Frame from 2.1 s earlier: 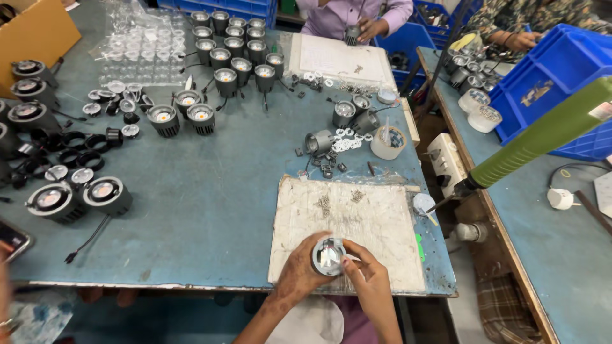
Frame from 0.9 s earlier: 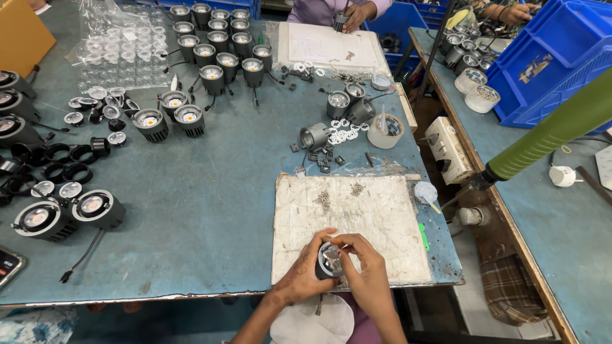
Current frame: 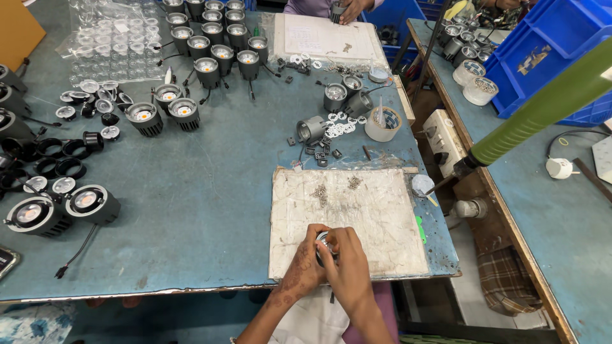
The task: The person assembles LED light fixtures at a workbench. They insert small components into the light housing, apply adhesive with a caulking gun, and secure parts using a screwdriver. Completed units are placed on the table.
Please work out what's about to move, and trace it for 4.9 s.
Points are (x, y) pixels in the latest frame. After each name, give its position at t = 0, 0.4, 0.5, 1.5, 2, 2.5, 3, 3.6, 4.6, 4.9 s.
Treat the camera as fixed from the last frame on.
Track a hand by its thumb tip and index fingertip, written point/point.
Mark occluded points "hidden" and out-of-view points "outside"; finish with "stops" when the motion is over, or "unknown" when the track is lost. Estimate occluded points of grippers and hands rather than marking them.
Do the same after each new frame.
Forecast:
small LED chip with orange centre: (330, 245) (329, 243) (331, 241) (334, 234) (336, 237) (331, 233) (332, 240) (327, 246) stops
white plastic LED holder ring: hidden hidden hidden hidden hidden hidden hidden (334, 129) (353, 242) (351, 237)
left hand: (342, 262)/(327, 230) (343, 266)/(332, 227) (344, 266)/(336, 228) (330, 241)/(323, 222) (326, 245)/(331, 237) (327, 236)/(325, 235) (328, 245)/(325, 242) (321, 248)/(320, 253) stops
right hand: (320, 247)/(327, 240) (342, 239)/(343, 228) (342, 237)/(342, 226) (344, 238)/(348, 224) (345, 242)/(338, 236) (335, 247)/(336, 224) (349, 239)/(342, 235) (326, 129)/(333, 113) (363, 253)/(348, 236) (352, 252)/(353, 229)

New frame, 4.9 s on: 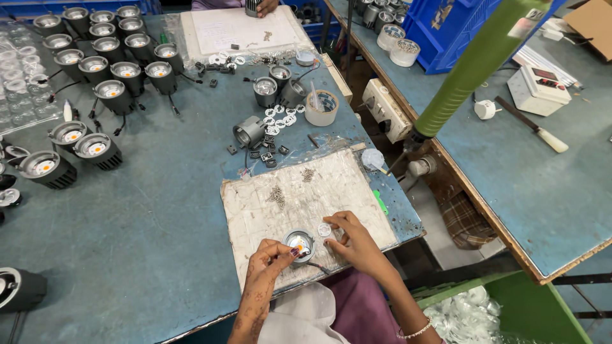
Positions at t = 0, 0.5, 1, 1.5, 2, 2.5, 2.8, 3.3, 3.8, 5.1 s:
small LED chip with orange centre: (300, 248) (295, 249) (285, 253) (307, 245) (307, 241) (306, 243) (306, 242) (307, 240) (306, 243) (298, 248)
white plastic LED holder ring: (324, 229) (322, 230) (326, 233) (309, 245) (307, 242) (307, 244) (307, 243) (308, 241) (306, 244) (299, 246)
left hand: (293, 255)/(295, 258) (287, 256)/(287, 262) (280, 259)/(279, 253) (301, 252)/(300, 247) (299, 254)/(302, 245) (301, 250)/(300, 244) (301, 250)/(298, 246) (301, 246)/(297, 240) (297, 248)/(298, 240) (286, 254)/(286, 248)
right hand: (329, 244)/(324, 221) (324, 240)/(322, 222) (320, 241)/(322, 224) (312, 258)/(310, 234) (313, 254)/(311, 234) (313, 255)/(309, 235) (320, 249)/(311, 234) (319, 244)/(313, 236) (317, 246)/(314, 238) (308, 247)/(309, 242)

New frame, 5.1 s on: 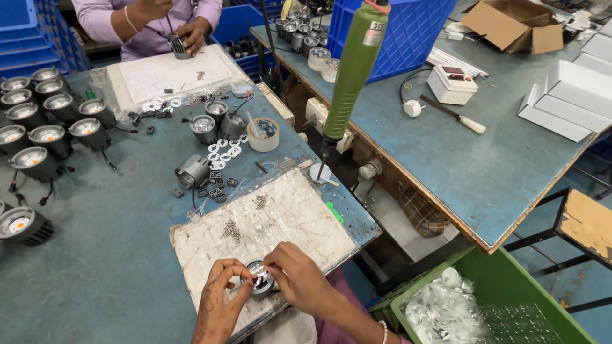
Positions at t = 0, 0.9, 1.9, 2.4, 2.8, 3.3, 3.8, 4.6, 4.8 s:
left hand: (252, 283)/(250, 278) (245, 275)/(249, 275) (251, 275)/(253, 273) (253, 276)/(253, 263) stops
right hand: (268, 271)/(267, 266) (271, 278)/(259, 270) (268, 270)/(262, 258) (271, 267)/(265, 256) (271, 268)/(266, 258) (270, 267)/(266, 259) (281, 257)/(275, 248) (336, 176)/(331, 173) (333, 170)/(332, 171)

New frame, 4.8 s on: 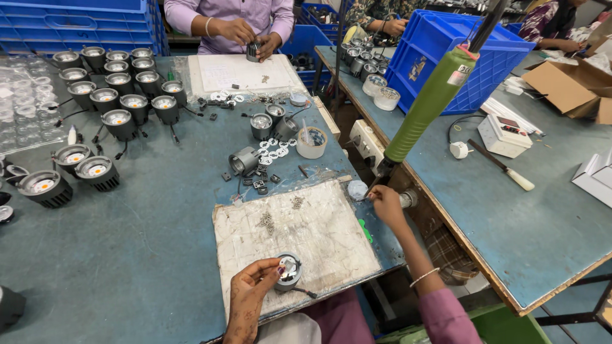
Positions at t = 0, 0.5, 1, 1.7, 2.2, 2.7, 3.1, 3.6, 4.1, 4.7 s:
thin paste applicator stick: (366, 197) (368, 195) (371, 197) (338, 226) (302, 263) (295, 269) (294, 272) (299, 269) (302, 267) (308, 268)
right hand: (369, 191)/(367, 192) (372, 192)/(370, 191) (378, 196)/(380, 194) (356, 228)/(349, 227) (319, 266)/(316, 257) (309, 283)/(307, 272) (309, 291)/(304, 276) (318, 282)/(314, 272) (318, 277)/(314, 265) (326, 274)/(323, 267)

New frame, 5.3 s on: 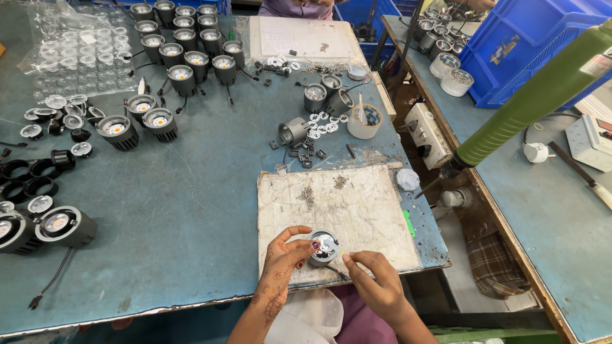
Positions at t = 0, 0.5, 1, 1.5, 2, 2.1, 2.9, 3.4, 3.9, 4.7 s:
thin paste applicator stick: (338, 251) (334, 256) (344, 251) (343, 246) (415, 197) (419, 192) stops
left hand: (313, 246)/(310, 232) (313, 247)/(311, 233) (312, 248)/(310, 232) (313, 246)/(310, 233) (312, 247)/(309, 233) (312, 247)/(309, 233) (314, 248)/(306, 235) (315, 250)/(311, 235) (316, 256)/(318, 243) (317, 253)/(313, 246)
right hand: (349, 265)/(347, 254) (347, 277)/(343, 267) (356, 265)/(355, 256) (357, 251)/(353, 245) (422, 202)/(420, 199) (424, 193)/(423, 190) (356, 239)/(352, 226) (336, 243)/(330, 238) (336, 239)/(330, 239) (336, 247)/(333, 239)

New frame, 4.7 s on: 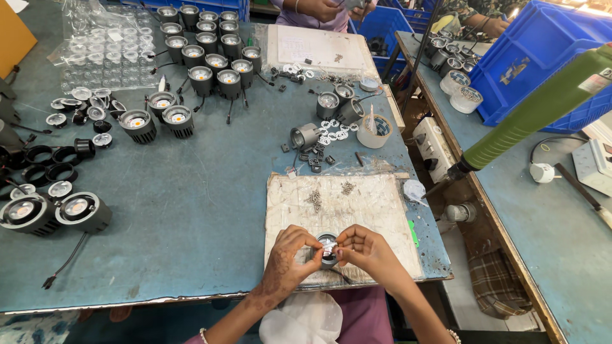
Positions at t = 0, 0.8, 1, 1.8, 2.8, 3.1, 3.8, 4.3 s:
grey cylindrical light housing with cable: (327, 251) (327, 251) (327, 251) (324, 266) (321, 259) (318, 257) (314, 260) (319, 265)
small LED chip with orange centre: (328, 247) (326, 240) (330, 241) (326, 267) (321, 257) (318, 254) (314, 256) (317, 262)
white plastic LED holder ring: (328, 247) (326, 241) (330, 242) (325, 267) (320, 257) (318, 255) (314, 257) (318, 263)
left hand: (322, 255)/(318, 249) (319, 246)/(315, 242) (332, 267)/(312, 221) (336, 287)/(306, 244) (325, 283)/(322, 261) (318, 277)/(315, 251) (301, 283)/(316, 262) (307, 272)/(318, 253)
right hand: (340, 251)/(338, 244) (335, 242)/(332, 241) (339, 243)/(336, 241) (334, 268)/(335, 265) (331, 257)/(333, 259) (328, 254)/(332, 256) (325, 279)/(321, 233) (310, 290)/(311, 242)

